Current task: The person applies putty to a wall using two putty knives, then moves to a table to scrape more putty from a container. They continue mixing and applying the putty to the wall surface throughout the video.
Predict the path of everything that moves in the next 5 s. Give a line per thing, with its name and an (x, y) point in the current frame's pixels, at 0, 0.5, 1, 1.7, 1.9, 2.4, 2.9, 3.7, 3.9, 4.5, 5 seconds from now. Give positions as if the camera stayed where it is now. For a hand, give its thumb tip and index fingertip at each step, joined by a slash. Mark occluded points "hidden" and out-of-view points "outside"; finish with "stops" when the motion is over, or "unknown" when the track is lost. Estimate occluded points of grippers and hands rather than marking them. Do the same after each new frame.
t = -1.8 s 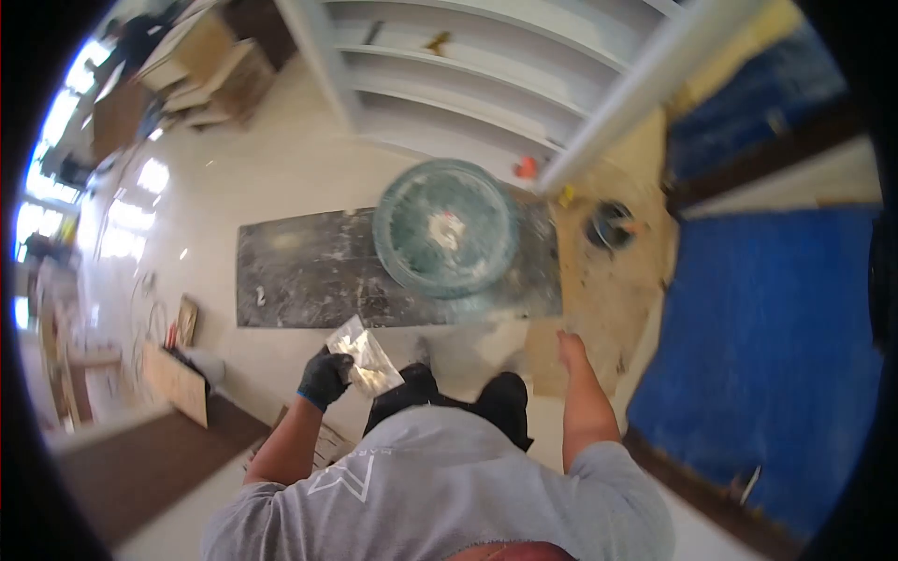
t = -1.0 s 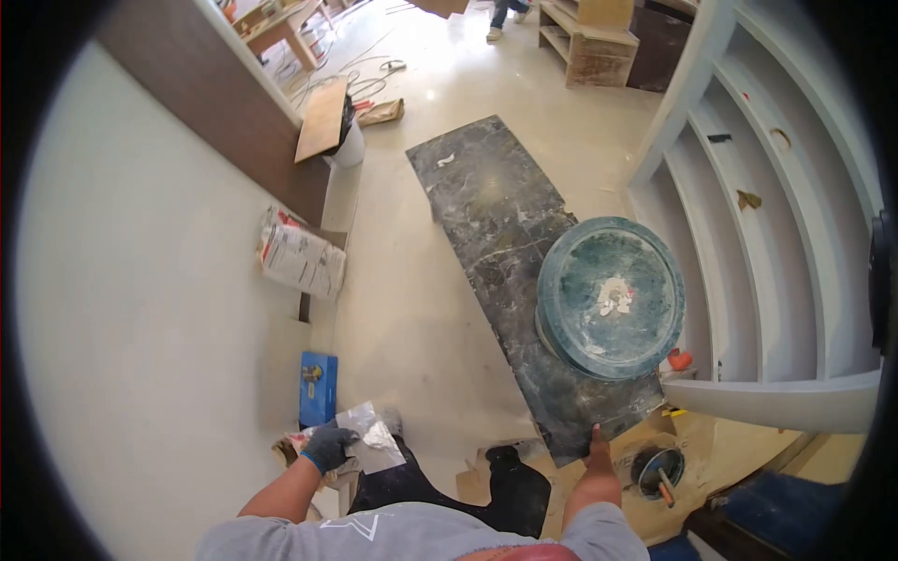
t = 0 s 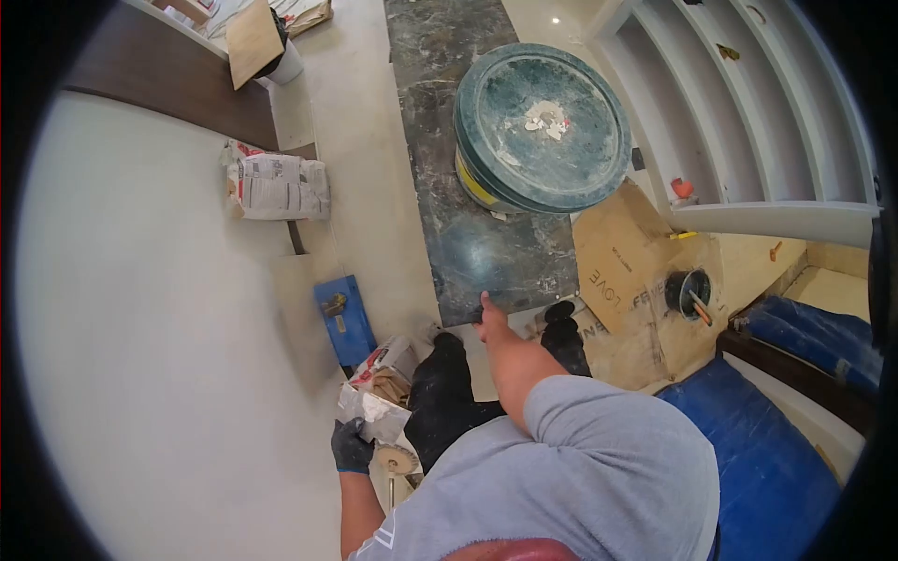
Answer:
dark paint-stained bench: (470, 140) (474, 136) (453, 114) stops
green lidded bucket: (540, 132) (529, 125) (502, 94) stops
metal putty blade loaded with putty: (386, 422) (409, 423) (430, 404) (515, 366) (524, 337) (506, 339) (475, 365) (789, 143) (791, 97) outside outside
plain metal putty blade: (359, 407) (375, 408) (391, 389) (480, 342) (485, 310) (464, 309) (423, 343) (760, 70) (767, 39) outside outside
left hand: (356, 423)/(350, 402) (375, 430)/(365, 403) (398, 418)/(388, 399) (488, 389)/(483, 370) (485, 372)/(484, 354) (463, 371)/(460, 350) (429, 384)/(423, 358) (784, 106)/(740, 63) (784, 81)/(763, 53) outside outside
right hand: (486, 292)/(485, 303) (467, 287)/(464, 298) (515, 323)/(526, 315) (729, 365)/(724, 372) (672, 410)/(669, 416) (684, 397)/(680, 401) (686, 358)/(683, 363) (868, 247)/(859, 222) (868, 261)/(858, 244) (769, 64)/(760, 70) outside

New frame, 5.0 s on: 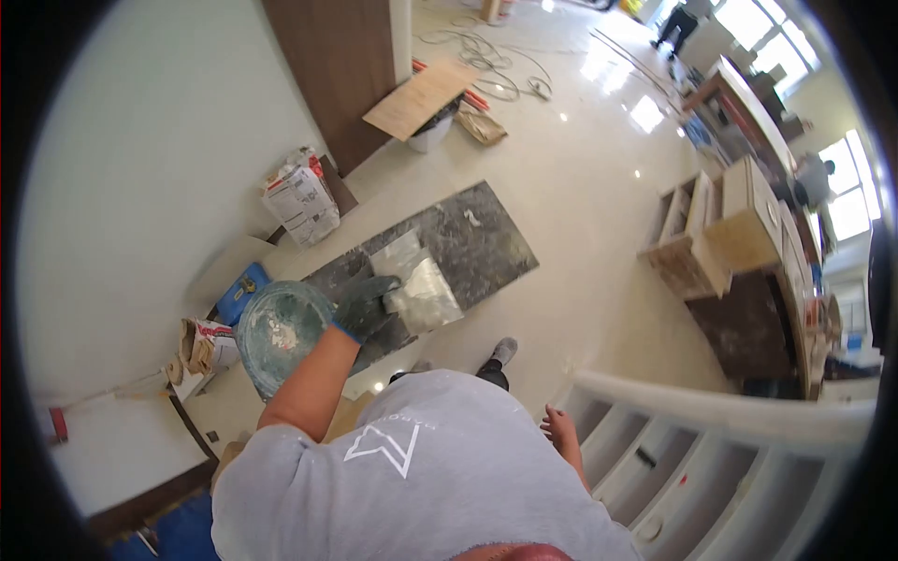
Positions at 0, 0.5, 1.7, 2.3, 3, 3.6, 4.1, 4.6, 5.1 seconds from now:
metal putty blade loaded with putty: (424, 297) (433, 273) (464, 198) (656, 168) (749, 476) (765, 496) (773, 499) (756, 513) (747, 517)
plain metal putty blade: (398, 261) (394, 258) (419, 184) (652, 136) (770, 410) (788, 451) (803, 464) (846, 435) hidden
left hand: (391, 289)/(394, 277) (404, 276)/(393, 255) (432, 202)/(421, 187) (644, 157)/(646, 154) (780, 398)/(778, 394) (794, 445)/(793, 439) (804, 456)/(806, 452) (842, 439)/(847, 429) unknown
right hand: (547, 404)/(547, 412) (579, 248)/(584, 255) (636, 151)/(639, 158) (699, 223)/(682, 222) (749, 500)/(752, 484) (761, 513)/(763, 505) (779, 508)/(782, 498) (766, 516)/(768, 501) (756, 521)/(758, 508)

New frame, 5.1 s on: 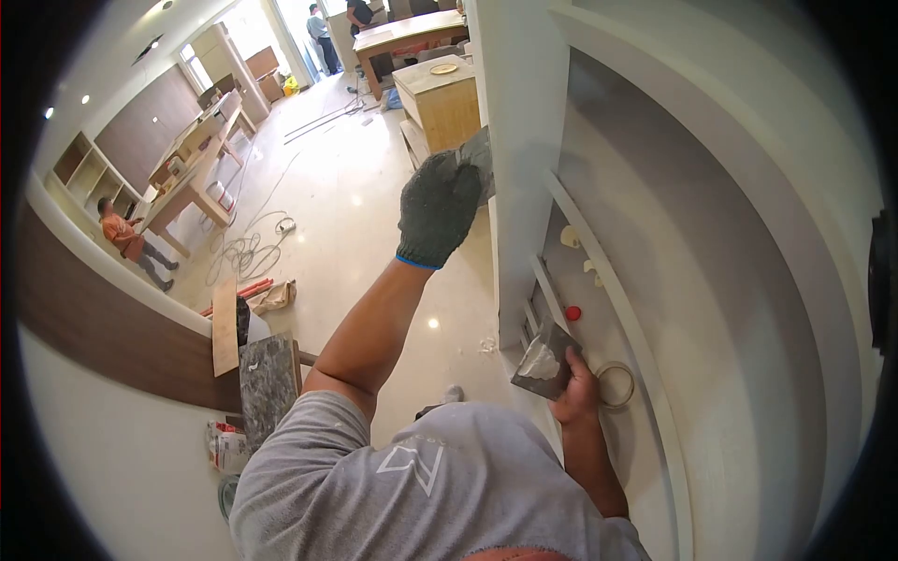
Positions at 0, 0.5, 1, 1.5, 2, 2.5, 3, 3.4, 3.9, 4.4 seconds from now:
plain metal putty blade: (476, 165) (479, 145) (473, 191) (477, 190) (478, 194) (474, 130) (465, 123) (463, 138) (478, 154) (463, 149)
left hand: (478, 171)/(464, 161) (476, 151)/(464, 146) (470, 194)/(462, 190) (467, 197)/(462, 192) (468, 201)/(460, 199) (461, 132)/(451, 132) (458, 127)/(439, 120) (458, 145)/(445, 139) (471, 156)/(458, 148) (455, 151)/(443, 147)

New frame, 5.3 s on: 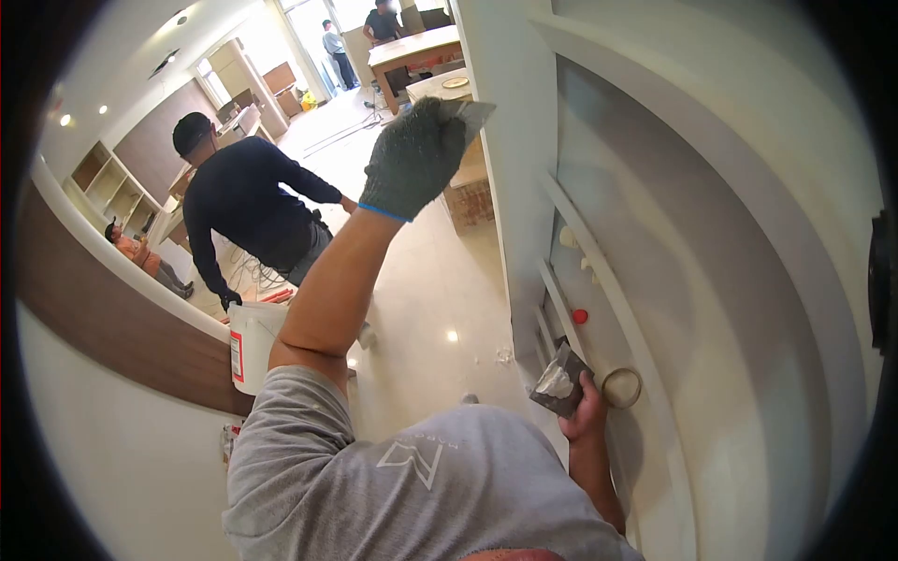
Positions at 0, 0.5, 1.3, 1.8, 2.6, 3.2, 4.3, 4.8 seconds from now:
metal putty blade loaded with putty: (560, 380) (560, 383) (560, 382) (557, 382) (555, 375) (614, 410) (627, 417) (585, 410)
plain metal putty blade: (473, 121) (422, 39) (427, 10) (529, 372) (519, 339) (566, 272) (576, 262) (554, 401)
left hand: (463, 124)/(445, 121) (416, 38)/(392, 34) (413, 5)/(394, 2) (534, 344)/(535, 347) (516, 338)/(512, 326) (559, 279)/(557, 275) (568, 266)/(558, 263) (557, 381)/(557, 376)
right hand: (586, 372)/(572, 360) (586, 372)/(573, 360) (586, 372)/(571, 361) (581, 371)/(563, 359) (579, 368)/(574, 357) (636, 402)/(627, 392) (651, 408)/(637, 399) (609, 391)/(592, 385)

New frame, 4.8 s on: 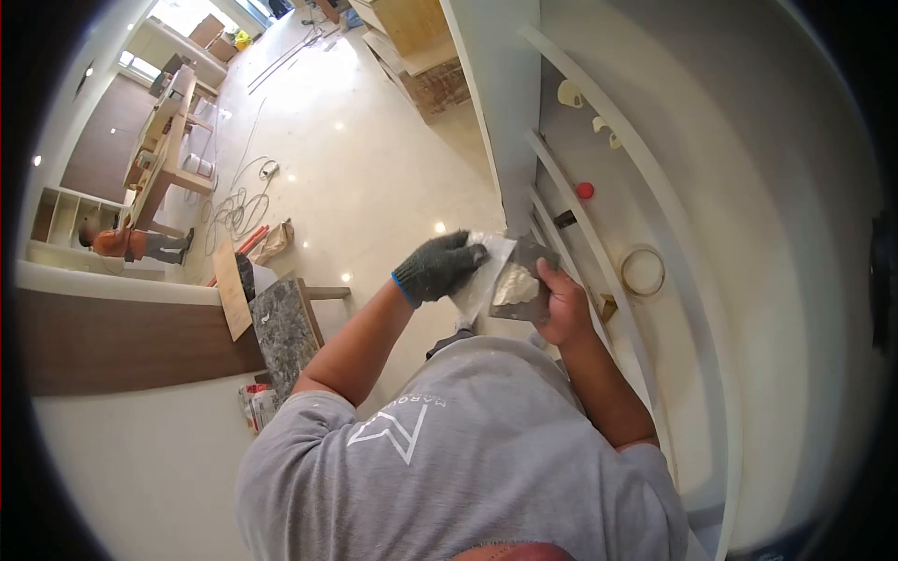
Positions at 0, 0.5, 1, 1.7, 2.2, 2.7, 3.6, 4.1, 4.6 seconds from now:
metal putty blade loaded with putty: (521, 283) (488, 257) (518, 274) (576, 290) (581, 289) (580, 293) (573, 293) (580, 293) (582, 299)
plain metal putty blade: (480, 273) (427, 251) (454, 188) (466, 149) (481, 138) (471, 121) (459, 130) (482, 132) (468, 110)
left hand: (477, 248)/(483, 242) (425, 248)/(429, 234) (443, 191)/(435, 186) (461, 152)/(455, 152) (474, 147)/(469, 149) (461, 130)/(455, 129) (449, 131)/(450, 133) (472, 141)/(467, 145) (457, 121)/(448, 124)
right hand: (550, 257)/(528, 250) (515, 243)/(507, 234) (547, 259)/(540, 246) (603, 275)/(591, 268) (607, 275)/(595, 269) (602, 283)/(592, 272) (598, 280)/(588, 268) (605, 277)/(592, 267) (607, 283)/(595, 273)

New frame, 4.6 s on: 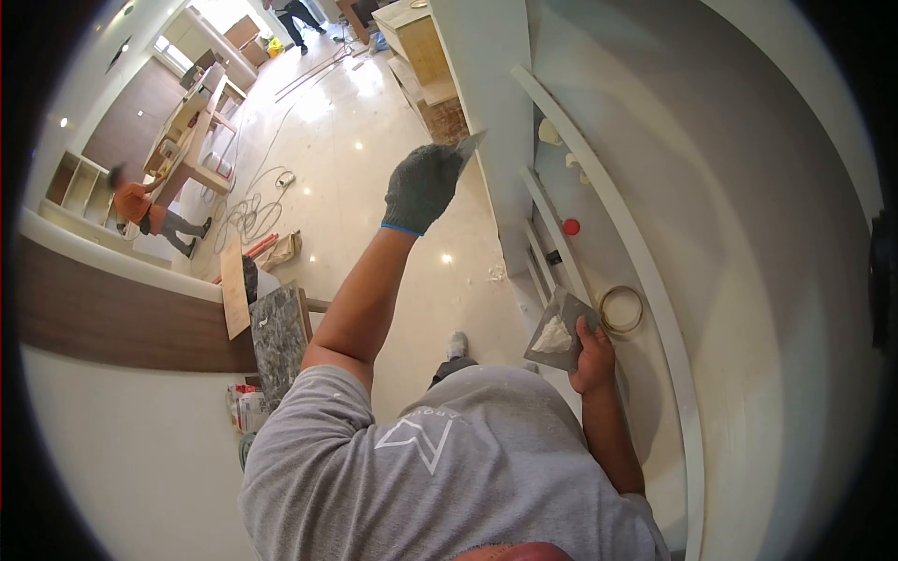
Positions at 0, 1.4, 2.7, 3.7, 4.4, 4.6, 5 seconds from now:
metal putty blade loaded with putty: (558, 331) (497, 277) (425, 262) (460, 286) (551, 316) (573, 325) (596, 339)
plain metal putty blade: (467, 149) (451, 265) (401, 251) (406, 243) (439, 183) (454, 155) (468, 190)
left hand: (457, 158)/(449, 160) (452, 241)/(454, 236) (405, 223)/(417, 227) (396, 245)/(403, 238) (436, 188)/(440, 186) (457, 156)/(457, 152) (465, 194)/(465, 190)
right hand: (583, 318)/(574, 308) (527, 255)/(503, 247) (445, 244)/(435, 236) (479, 276)/(474, 268) (578, 310)/(568, 297) (599, 322)/(589, 306) (624, 339)/(614, 322)

